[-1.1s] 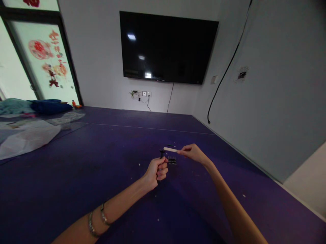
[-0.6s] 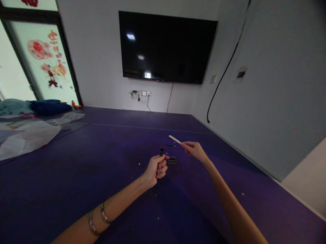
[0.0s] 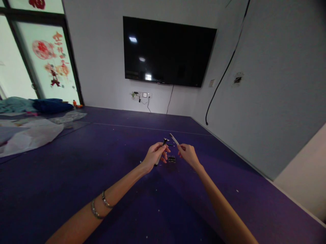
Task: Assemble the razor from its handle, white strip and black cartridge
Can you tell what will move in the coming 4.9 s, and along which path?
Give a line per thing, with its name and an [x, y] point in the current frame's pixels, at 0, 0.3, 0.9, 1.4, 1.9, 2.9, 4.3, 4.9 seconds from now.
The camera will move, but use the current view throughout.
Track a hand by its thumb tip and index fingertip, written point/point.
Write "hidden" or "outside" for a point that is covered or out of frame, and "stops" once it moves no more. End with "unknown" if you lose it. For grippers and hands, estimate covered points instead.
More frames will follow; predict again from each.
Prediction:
long white strip: [176, 142] [173, 168] [166, 173] stops
black razor cartridge with green strip: hidden hidden hidden hidden hidden [169, 153] [164, 146] [163, 145]
left hand: [167, 146]/[167, 148] [168, 147]/[169, 145] [167, 146]/[168, 145] [166, 147]/[166, 147] [165, 148]/[165, 148] [164, 149]/[164, 149] [169, 157]/[164, 156] [168, 157]/[166, 155]
right hand: [178, 145]/[177, 151] [172, 161]/[173, 165] [166, 166]/[168, 168] [175, 158]/[175, 159] [173, 158]/[171, 158] [173, 153]/[170, 153] [168, 148]/[165, 146] [167, 148]/[164, 148]

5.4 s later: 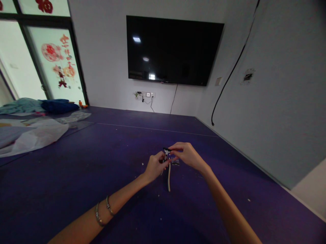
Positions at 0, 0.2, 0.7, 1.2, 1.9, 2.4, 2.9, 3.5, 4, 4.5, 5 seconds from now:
grey and black razor handle: [165, 163] [165, 163] [164, 163] [165, 162] [159, 156] [160, 156] [165, 160] [164, 169] stops
black razor cartridge with green strip: [167, 149] [167, 149] [166, 150] [166, 150] [163, 142] [162, 139] [164, 147] [163, 159] stops
left hand: [171, 160]/[168, 161] [171, 160]/[167, 161] [171, 160]/[169, 159] [172, 160]/[164, 161] [165, 150]/[164, 151] [164, 145]/[167, 147] [160, 147]/[159, 152] [156, 144]/[156, 148] [155, 147]/[156, 150] [147, 153]/[148, 152] [147, 155]/[146, 152]
right hand: [171, 152]/[167, 151] [171, 152]/[166, 151] [171, 152]/[166, 152] [172, 152]/[167, 152] [174, 146]/[171, 144] [160, 160]/[161, 166] [164, 161]/[167, 169] [164, 171]/[165, 177] [163, 171]/[165, 178] [179, 154]/[179, 158] [180, 148]/[177, 146]

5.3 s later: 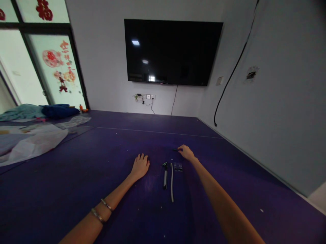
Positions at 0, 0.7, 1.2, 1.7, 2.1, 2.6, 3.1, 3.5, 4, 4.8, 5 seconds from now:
black razor cartridge: [176, 150] [176, 150] [178, 150] [178, 159] [178, 160] [179, 160] [180, 161] [180, 163] stops
left hand: [149, 161]/[147, 157] [148, 161]/[147, 156] [147, 159]/[148, 156] [175, 156]/[173, 162] [176, 158]/[174, 162] [176, 159]/[177, 159] [176, 165]/[178, 157] [177, 170]/[179, 162] [176, 169]/[178, 164] stops
right hand: [180, 151]/[178, 149] [179, 151]/[178, 152] [180, 150]/[179, 151] [182, 159]/[180, 159] [181, 160]/[179, 160] [182, 158]/[180, 157] [182, 161]/[181, 161] [182, 164]/[179, 164] [181, 164]/[179, 164] [182, 163]/[180, 164] [184, 161]/[182, 163]

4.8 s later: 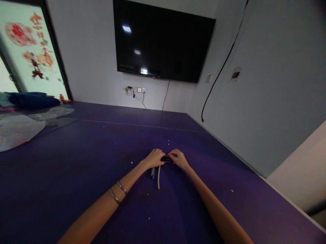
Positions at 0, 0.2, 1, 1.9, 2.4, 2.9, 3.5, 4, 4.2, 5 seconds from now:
grey and black razor handle: [153, 171] [153, 171] [154, 166] [159, 160] [170, 160] [201, 168] [200, 168] [202, 171] stops
long white strip: [158, 174] [158, 174] [158, 174] [158, 174] [158, 174] [158, 174] [161, 177] [161, 170] [169, 164] [205, 158]
black razor cartridge with green strip: hidden hidden [153, 156] [159, 145] [169, 145] [195, 156] stops
left hand: [164, 162]/[164, 159] [165, 163]/[166, 158] [157, 171]/[152, 172] [159, 164]/[156, 165] [171, 167]/[165, 168] [161, 172]/[156, 174] [162, 173]/[157, 173] [160, 170]/[158, 172] [166, 168]/[163, 170] [169, 160]/[166, 161]
right hand: [169, 155]/[168, 156] [171, 153]/[169, 155] [172, 154]/[170, 155] [163, 155]/[161, 156] [171, 156]/[170, 155] [200, 164]/[200, 166] [200, 166]/[200, 168] [185, 158]/[184, 160] [177, 155]/[176, 156] [202, 156]/[200, 159]

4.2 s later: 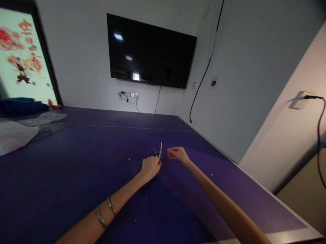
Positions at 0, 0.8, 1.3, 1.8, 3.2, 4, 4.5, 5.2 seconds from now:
long white strip: [160, 153] [189, 150] [194, 160] stops
small tray of razor cartridges: [158, 155] [159, 155] [159, 155] [159, 155] [182, 154] [198, 160] stops
left hand: [159, 161]/[157, 163] [162, 155]/[159, 156] [159, 159]/[158, 152] [158, 158]/[159, 152] [168, 161]/[167, 150] [149, 158]/[147, 153] [149, 157]/[148, 153] [137, 153]/[136, 151]
right hand: [168, 150]/[167, 152] [189, 150]/[188, 153] [193, 157]/[193, 160] [193, 158]/[193, 161] [184, 159]/[180, 152] [202, 163]/[196, 159] [199, 158]/[195, 149] [166, 159]/[166, 155]

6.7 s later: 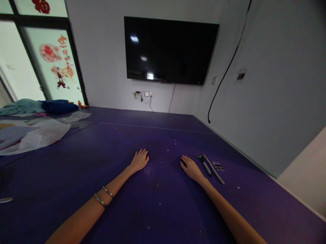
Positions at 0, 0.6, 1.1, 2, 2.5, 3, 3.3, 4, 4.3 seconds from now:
grey and black razor handle: [206, 167] [206, 167] [206, 167] [206, 166] [206, 166] [191, 156] [179, 154] [169, 162] [155, 159]
black razor cartridge with green strip: [200, 157] [200, 157] [200, 157] [200, 157] [200, 156] [186, 146] [174, 143] [167, 150] [155, 149]
right hand: [181, 163]/[180, 158] [181, 161]/[180, 157] [210, 159]/[208, 159] [209, 171]/[208, 171] [210, 171]/[208, 171] [195, 161]/[193, 162] [183, 159]/[180, 161] [173, 162]/[175, 165] [181, 163]/[180, 165]

